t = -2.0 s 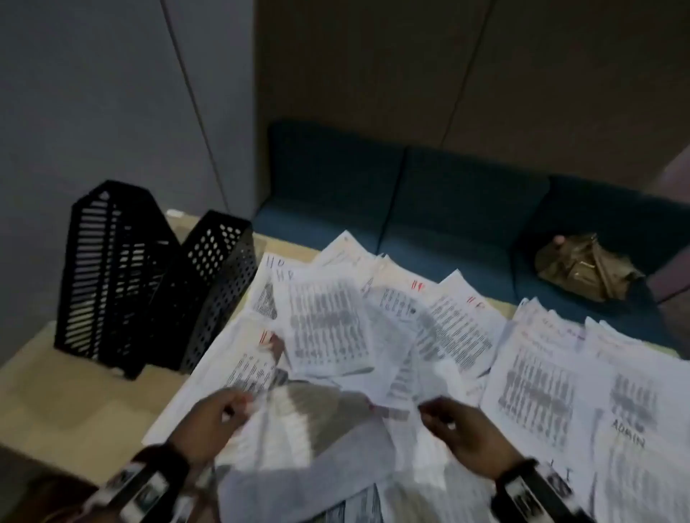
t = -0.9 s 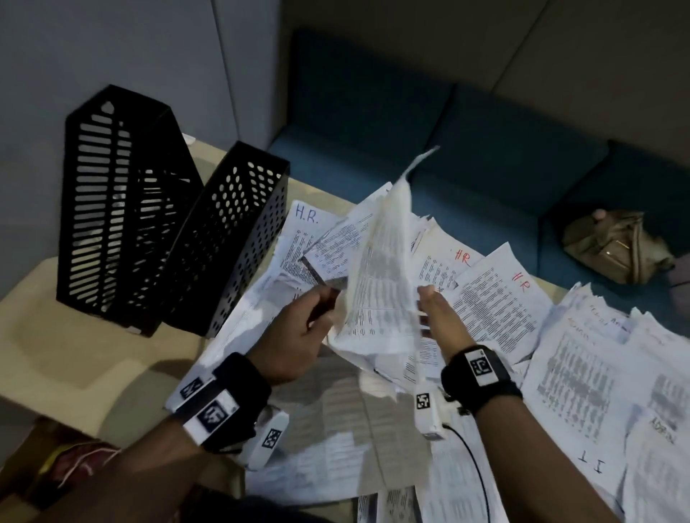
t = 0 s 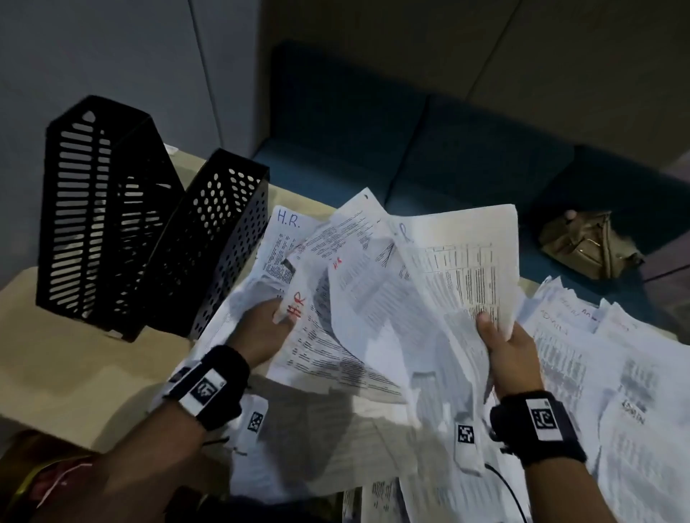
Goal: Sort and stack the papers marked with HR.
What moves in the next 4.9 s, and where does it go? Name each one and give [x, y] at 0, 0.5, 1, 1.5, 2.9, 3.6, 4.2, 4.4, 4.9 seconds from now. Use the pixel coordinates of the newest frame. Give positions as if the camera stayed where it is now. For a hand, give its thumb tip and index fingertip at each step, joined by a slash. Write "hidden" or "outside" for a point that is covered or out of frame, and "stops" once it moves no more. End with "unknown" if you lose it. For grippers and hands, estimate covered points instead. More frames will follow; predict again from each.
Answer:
paper stack begun with blue H.R. sheet: [458, 286] [316, 339] [363, 293] [346, 309] [335, 396] [307, 351] [298, 353] [296, 355] [292, 366]
printed sheet with bold red HR: [329, 345] [300, 307] [343, 237] hidden hidden hidden hidden hidden hidden
faint sheet with small red HR: [379, 318] hidden hidden hidden [367, 300] [386, 312] [431, 270] [432, 307] [400, 337]
left hand: [296, 313]/[297, 307] [271, 306]/[287, 294] [322, 272]/[314, 227] [306, 294]/[298, 272] [322, 347]/[329, 328] [274, 322]/[258, 317] [257, 335]/[245, 327] [256, 336]/[243, 331] [252, 342]/[245, 339]
right hand: [481, 311]/[472, 316] [359, 283]/[353, 261] [377, 264]/[393, 235] [382, 332]/[400, 272] [379, 300]/[375, 294] [414, 316]/[425, 318] [467, 277]/[475, 263] [473, 309]/[473, 304] [433, 353]/[440, 366]

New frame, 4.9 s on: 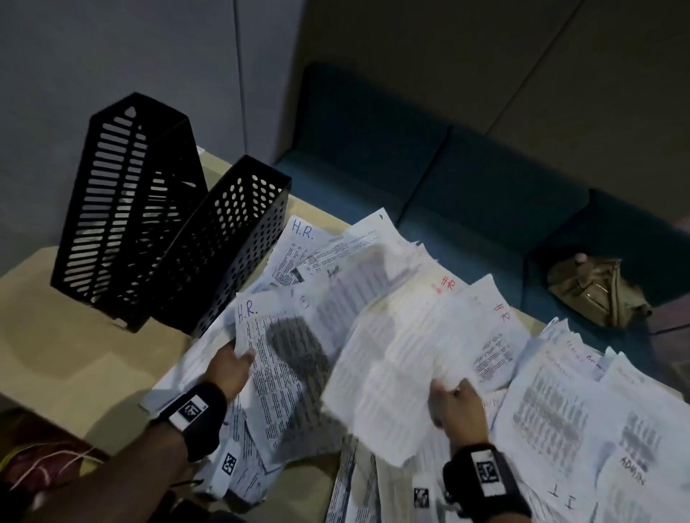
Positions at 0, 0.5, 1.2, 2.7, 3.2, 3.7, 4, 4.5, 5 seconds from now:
paper stack begun with blue H.R. sheet: [289, 377] [278, 389] [285, 381] [293, 422] [289, 427] [286, 412] [284, 413] [305, 387] [314, 404]
faint sheet with small red HR: [401, 361] [393, 347] [365, 335] [295, 422] [291, 427] [288, 410] [286, 411] [308, 384] hidden
HR sheet with circled mark: [350, 297] [316, 391] hidden hidden hidden hidden hidden hidden hidden
faint sheet with small black HR: [418, 457] [418, 457] [418, 457] [425, 478] [407, 510] [413, 497] [410, 482] [475, 382] [335, 411]
left hand: [253, 348]/[246, 344] [249, 341]/[246, 341] [266, 341]/[268, 349] [271, 376]/[272, 333] [263, 392]/[257, 379] [256, 377]/[251, 368] [254, 379]/[251, 371] [271, 364]/[267, 360] [299, 350]/[285, 316]
right hand: [433, 381]/[439, 396] [441, 331]/[435, 323] [410, 343]/[410, 338] [452, 401]/[491, 395] [428, 459]/[427, 451] [442, 445]/[451, 443] [439, 440]/[450, 427] [525, 347]/[524, 336] [369, 382]/[377, 365]

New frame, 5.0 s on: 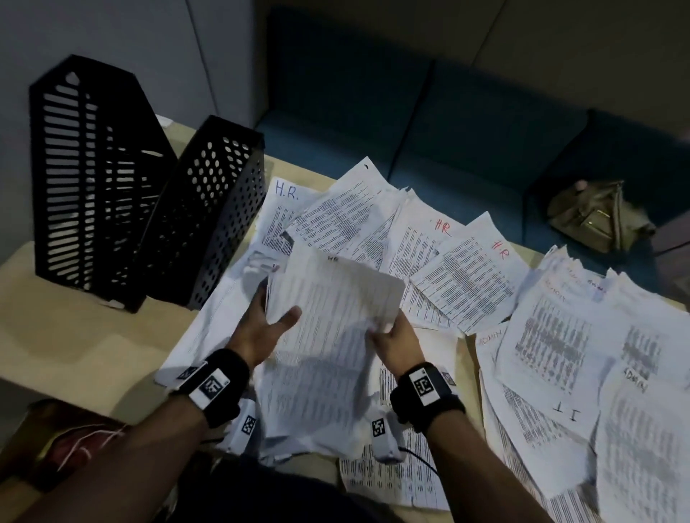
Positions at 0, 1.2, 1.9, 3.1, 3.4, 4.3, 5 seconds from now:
paper stack begun with blue H.R. sheet: [318, 356] [313, 379] [309, 375] [310, 369] [310, 370] [318, 365] [323, 375]
faint sheet with small black HR: [326, 350] [313, 377] [309, 375] [309, 368] [310, 369] hidden hidden
table sheet with red H.R heading: [404, 442] [405, 421] [432, 360] [415, 317] [420, 301] [322, 365] [320, 368]
printed sheet with red HR: [471, 275] [471, 275] [471, 275] [471, 275] [445, 233] [407, 261] [407, 261]
left hand: [296, 307]/[278, 276] [268, 330]/[268, 321] [275, 326]/[270, 317] [272, 320]/[269, 312] [271, 318]/[267, 309] [280, 294]/[280, 298] [311, 339]/[303, 324]
right hand: [370, 330]/[376, 313] [424, 381]/[446, 373] [455, 305]/[464, 314] [452, 291]/[462, 297] [465, 279]/[486, 266] [377, 297]/[375, 338] [372, 274]/[386, 248]

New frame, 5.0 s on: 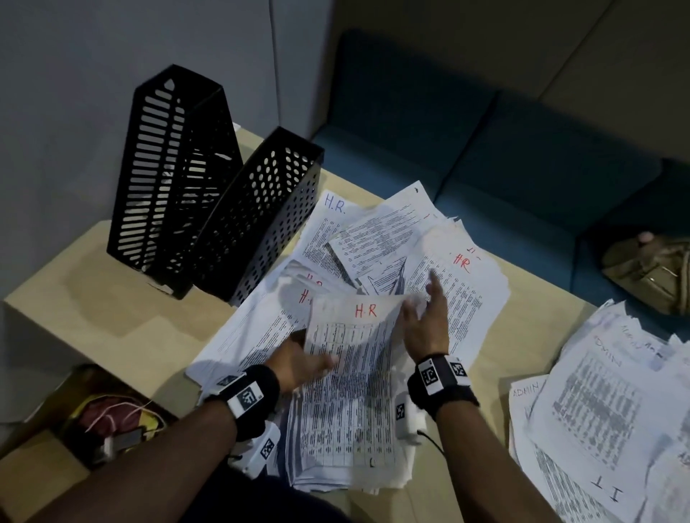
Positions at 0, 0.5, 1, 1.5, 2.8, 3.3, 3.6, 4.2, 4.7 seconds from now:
paper stack begun with blue H.R. sheet: [347, 394] [343, 404] [341, 395] [341, 394] [338, 369] [336, 383] [333, 393] [334, 405] [334, 405]
printed sheet with red HR: [458, 291] [458, 291] [465, 318] [459, 316] [362, 353] [350, 383] [341, 394] [345, 405] [348, 399]
left hand: [341, 355]/[334, 338] [330, 329]/[350, 313] [310, 324]/[310, 294] [310, 340]/[305, 331] [316, 309]/[301, 304] [318, 347]/[317, 332] [328, 325]/[322, 289] [314, 330]/[333, 283] [320, 327]/[342, 310]
right hand: [410, 299]/[428, 275] [413, 303]/[408, 298] [458, 361]/[471, 362] [475, 355]/[492, 351] [398, 359]/[400, 348] [407, 302]/[444, 277] [384, 317]/[378, 309] [382, 323]/[384, 321] [381, 325]/[376, 307]

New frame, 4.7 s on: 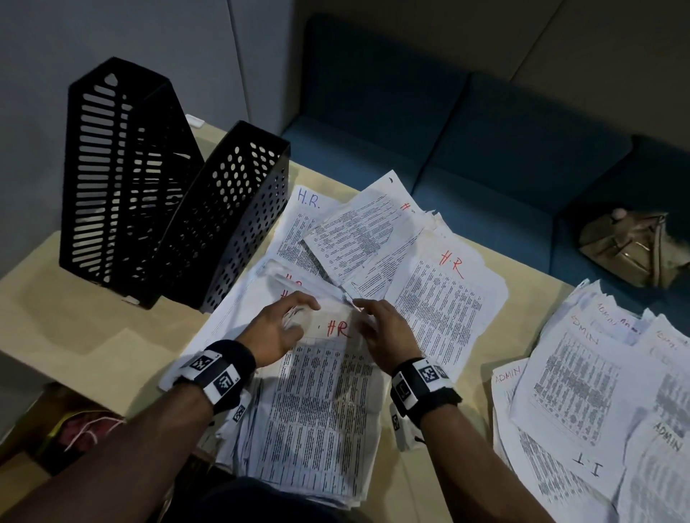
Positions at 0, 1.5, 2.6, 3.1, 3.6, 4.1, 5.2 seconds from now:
paper stack begun with blue H.R. sheet: [315, 408] [316, 404] [312, 395] [311, 395] [312, 394] [311, 392] [312, 400]
printed sheet with red HR: [318, 408] [319, 403] [316, 393] [314, 393] [314, 392] [313, 390] hidden
printed sheets with large red H-R: [442, 304] [444, 318] [423, 312] [421, 314] [418, 314] [416, 313] [361, 329]
left hand: [296, 329]/[317, 310] [287, 346]/[290, 330] [273, 345]/[272, 331] [274, 344]/[273, 329] [273, 345]/[270, 327] [274, 345]/[270, 328] [285, 328]/[282, 319]
right hand: [359, 322]/[354, 303] [431, 365]/[476, 350] [448, 364]/[478, 328] [440, 362]/[463, 334] [442, 367]/[454, 349] [447, 359]/[451, 352] [405, 339]/[420, 314]

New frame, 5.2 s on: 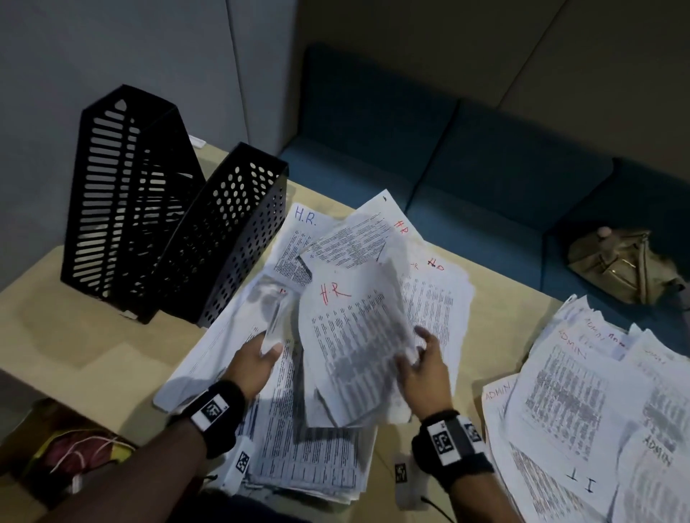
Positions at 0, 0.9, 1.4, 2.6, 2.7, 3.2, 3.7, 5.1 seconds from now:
paper stack begun with blue H.R. sheet: [307, 415] [314, 414] [313, 420] [314, 418] [316, 419] [324, 424] [305, 389] [286, 362]
printed sheets with large red H-R: [356, 343] [329, 359] [333, 382] [320, 411] [320, 411] [332, 422] [309, 384] [286, 356]
worn printed sheets with red HR: [437, 313] [437, 313] [437, 313] [437, 313] [437, 313] [417, 309] [407, 319] [388, 332]
left hand: [281, 342]/[278, 334] [302, 359]/[290, 338] [312, 355]/[316, 327] [304, 320]/[299, 316] [307, 324]/[298, 317] [297, 395]/[289, 388] [271, 353]/[269, 347] [244, 355]/[241, 339]
right hand: [399, 353]/[413, 328] [371, 339]/[384, 293] [357, 320]/[367, 285] [355, 341]/[389, 310] [360, 336]/[384, 302] [412, 355]/[428, 332] [419, 353]/[457, 330] [427, 337]/[444, 325]

